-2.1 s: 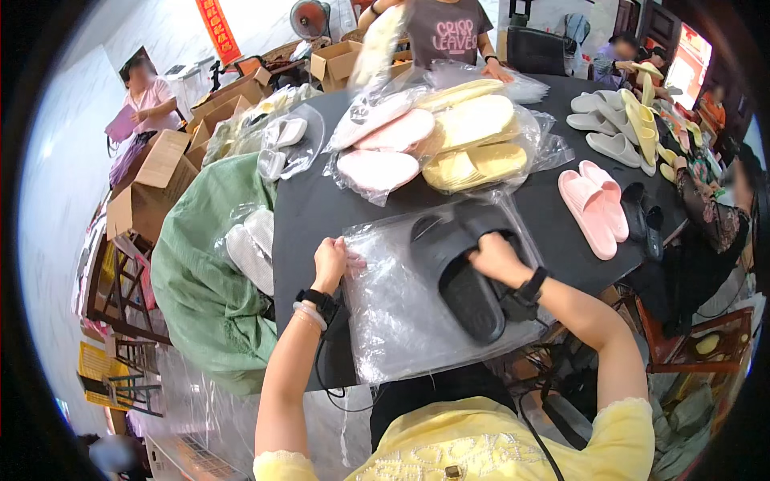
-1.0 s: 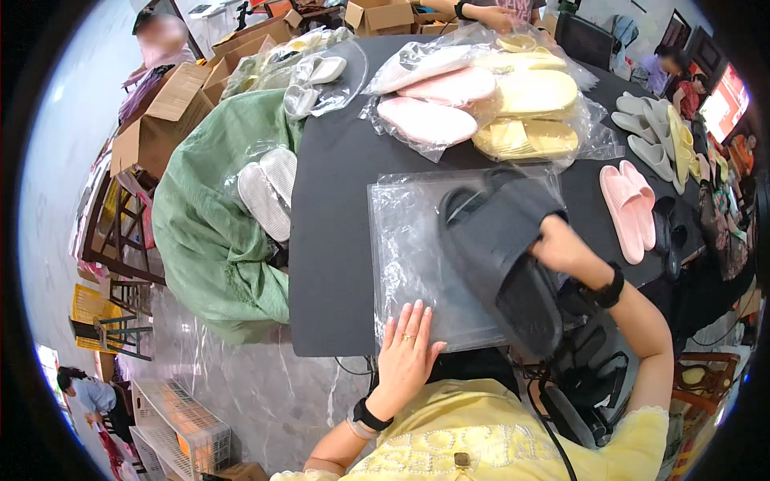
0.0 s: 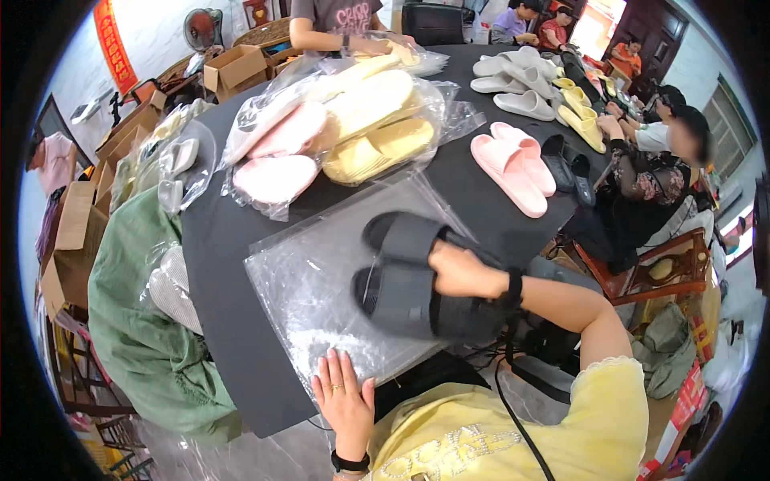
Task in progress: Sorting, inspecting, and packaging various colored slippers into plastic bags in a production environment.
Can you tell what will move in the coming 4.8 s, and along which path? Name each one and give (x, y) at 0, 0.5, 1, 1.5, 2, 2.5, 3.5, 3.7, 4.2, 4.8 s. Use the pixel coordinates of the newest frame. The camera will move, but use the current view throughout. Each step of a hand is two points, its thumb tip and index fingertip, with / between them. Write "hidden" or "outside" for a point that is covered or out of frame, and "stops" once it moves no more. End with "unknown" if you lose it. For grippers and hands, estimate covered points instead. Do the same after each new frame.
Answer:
pair of black slippers: (433, 279) (485, 189) (499, 187) stops
pair of pink slippers: (282, 156) (282, 156) (282, 156) (282, 156) (282, 156) (284, 147) (369, 281) (368, 286) (372, 282) (365, 284)
clear plastic bag: (279, 164) (279, 164) (279, 164) (279, 164) (279, 164) (282, 154) (379, 285) stops
left hand: (368, 380)/(341, 357) (365, 381)/(338, 356) (366, 380)/(338, 356) (370, 381)/(344, 356) (340, 287)/(298, 240) (286, 172)/(274, 163) (307, 350)/(314, 340) (305, 356)/(298, 342) (322, 390)/(290, 364) (310, 388)/(287, 369)
right hand: (434, 275)/(424, 254) (490, 182)/(496, 167) (501, 274)/(517, 283) (471, 293)/(474, 285) (429, 293)/(429, 291) (427, 292)/(428, 290) (450, 280)/(447, 258) (466, 265)/(456, 250) (467, 289)/(464, 254) (478, 277)/(481, 252)

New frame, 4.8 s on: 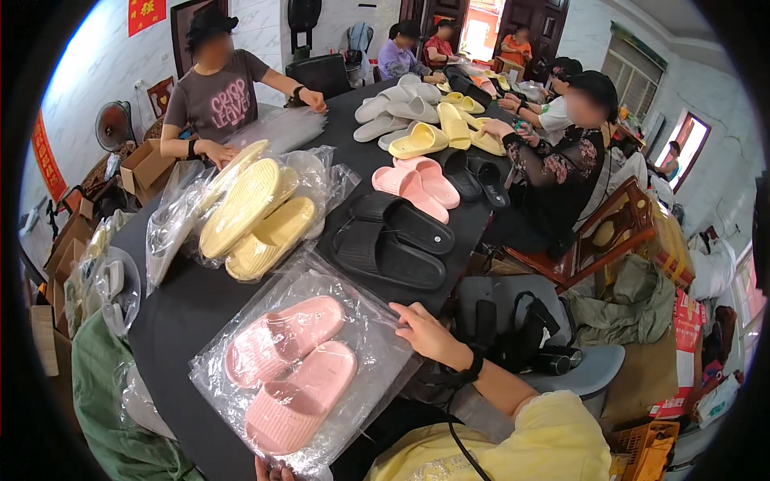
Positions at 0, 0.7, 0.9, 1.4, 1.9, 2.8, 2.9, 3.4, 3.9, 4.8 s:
pair of pink slippers: (292, 370) (290, 370) (289, 374) (294, 368) (294, 368) (294, 368) (294, 368) (288, 379) (319, 329) (304, 451)
clear plastic bag: (303, 370) (295, 368) (287, 375) (303, 367) (301, 366) (283, 370) (280, 371) (274, 378) (285, 379) (266, 390)
left hand: (286, 470)/(260, 458) (295, 453)/(257, 447) (312, 448)/(263, 444) (311, 440)/(259, 442) (310, 439)/(260, 443) (313, 439)/(262, 441) (312, 440)/(262, 442) (313, 439)/(263, 441) (319, 441)/(270, 437) (342, 459)/(294, 456)
right hand: (399, 330)/(393, 306) (382, 305)/(372, 288) (366, 302)/(355, 293) (322, 305)/(306, 265) (322, 274)/(319, 257) (339, 353)/(314, 340) (334, 361)/(308, 349) (303, 382)/(290, 367) (330, 331)/(326, 324) (323, 450)/(320, 442)

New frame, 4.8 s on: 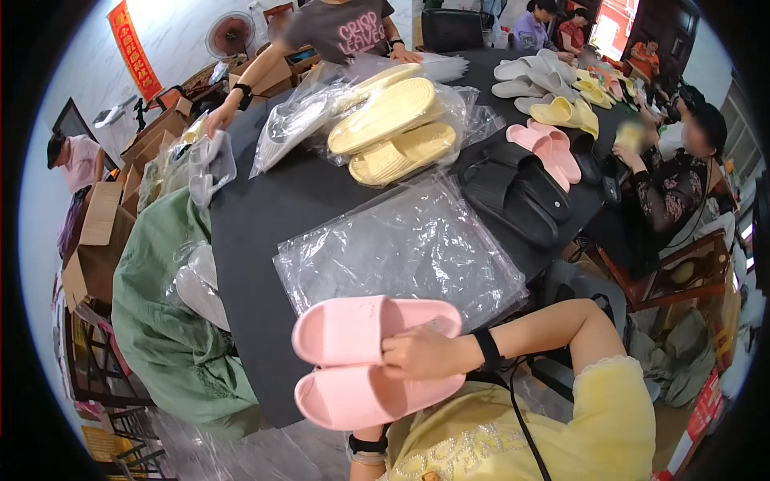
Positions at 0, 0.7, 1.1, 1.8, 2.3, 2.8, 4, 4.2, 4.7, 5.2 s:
pair of pink slippers: (375, 361) (458, 243) (385, 327) (426, 308) (498, 199) stops
pair of yellow ribbed slippers: (381, 108) (381, 108) (381, 108) (381, 108) (381, 108) (381, 108) (380, 110) (380, 101) (338, 113) (390, 280)
clear plastic bag: (391, 108) (391, 108) (391, 108) (391, 108) (391, 108) (391, 108) (386, 110) (385, 102) (346, 122) (398, 284)
left hand: (393, 386)/(347, 368) (391, 359)/(337, 338) (389, 367)/(347, 350) (390, 359)/(337, 341) (392, 357)/(334, 341) (391, 359)/(336, 341) (422, 139)/(388, 101) (393, 114)/(380, 99) (284, 79)/(292, 92) (338, 338)/(347, 326)
right hand: (389, 367)/(390, 358) (459, 238)/(466, 228) (386, 325)/(396, 314) (431, 310)/(436, 301) (496, 192)/(507, 194) (431, 272)/(407, 277) (401, 275)/(388, 280) (404, 273)/(390, 279) (449, 233)/(412, 242) (467, 233)/(437, 238)

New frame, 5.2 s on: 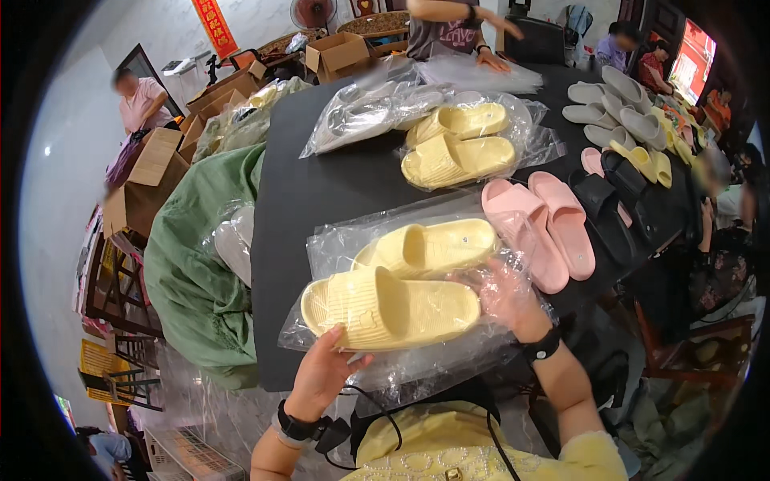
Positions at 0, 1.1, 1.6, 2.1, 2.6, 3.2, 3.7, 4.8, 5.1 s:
pair of yellow ribbed slippers: (403, 286) (428, 264) (459, 267) (409, 292) (413, 288) stops
clear plastic bag: (411, 291) (433, 279) (466, 281) (417, 294) (423, 294) (421, 291) (415, 287) stops
left hand: (339, 329)/(353, 319) (348, 355)/(328, 344) (346, 346)/(330, 345) (316, 327)/(313, 325) (383, 354)/(348, 319) stops
right hand: (496, 255)/(466, 253) (516, 256)/(495, 213) (544, 254)/(528, 206) (492, 286)/(492, 242) (530, 249)/(521, 234) (517, 310)/(523, 335) (517, 297)/(499, 305) (532, 281)/(530, 291) (541, 295)/(556, 288)

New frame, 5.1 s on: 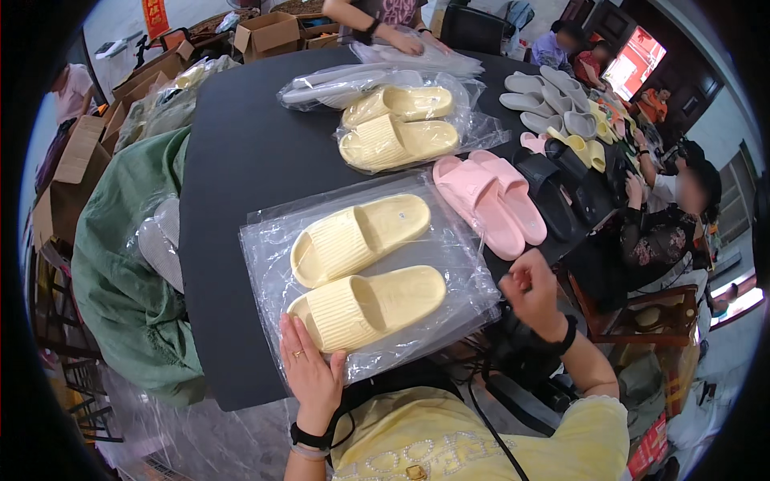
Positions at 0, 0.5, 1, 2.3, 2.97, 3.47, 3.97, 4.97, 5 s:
pair of yellow ribbed slippers: (363, 277) (363, 277) (363, 277) (363, 277) (363, 277) (361, 276) (474, 231) (423, 276) (436, 269)
clear plastic bag: (373, 277) (374, 278) (381, 277) (380, 277) (379, 280) (374, 276) (360, 277) (336, 277) (336, 277)
left hand: (344, 349)/(296, 319) (344, 350)/(294, 320) (352, 381)/(319, 343) (331, 353)/(285, 327) (323, 349)/(277, 326) (324, 346)/(278, 324) (348, 350)/(292, 323) (327, 345)/(297, 321) (327, 344)/(298, 320)
right hand: (501, 275)/(515, 268) (522, 270)/(518, 272) (490, 253)/(473, 254) (477, 227)/(464, 251) (465, 251)/(439, 250) (360, 294)/(352, 261) (485, 236)/(491, 229) (432, 281)/(445, 284) (441, 270)/(455, 275)

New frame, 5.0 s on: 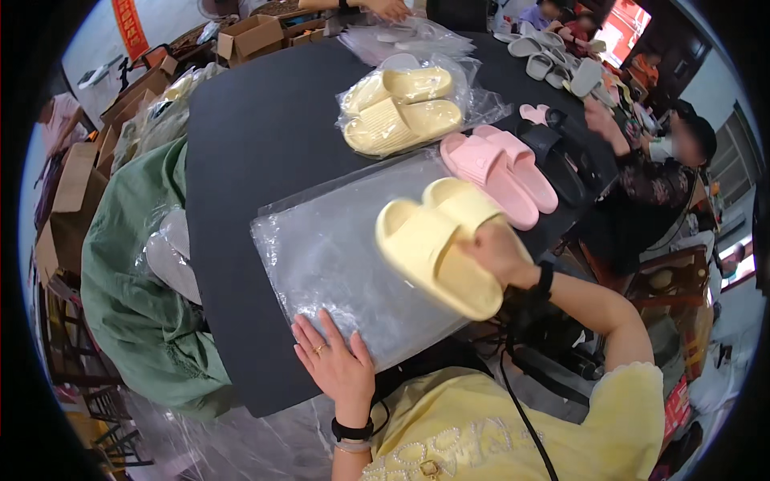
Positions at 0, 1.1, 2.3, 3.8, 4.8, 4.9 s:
pair of yellow ribbed slippers: (455, 245) (336, 262) (510, 167) stops
pair of yellow ribbed slippers: (401, 112) (401, 112) (401, 110) (356, 258) (359, 258) (354, 261)
clear plastic bag: (410, 111) (410, 111) (410, 109) (377, 253) (380, 258) (375, 261)
left hand: (353, 334)/(321, 313) (360, 333)/(320, 314) (363, 333)/(316, 314) (328, 341)/(331, 347) (368, 341)/(315, 322) (366, 343)/(313, 324)
right hand: (460, 247)/(473, 251) (341, 262)/(355, 252) (408, 139)/(417, 131) (486, 172)/(472, 178) (387, 263)/(366, 242) (371, 264)/(354, 248)

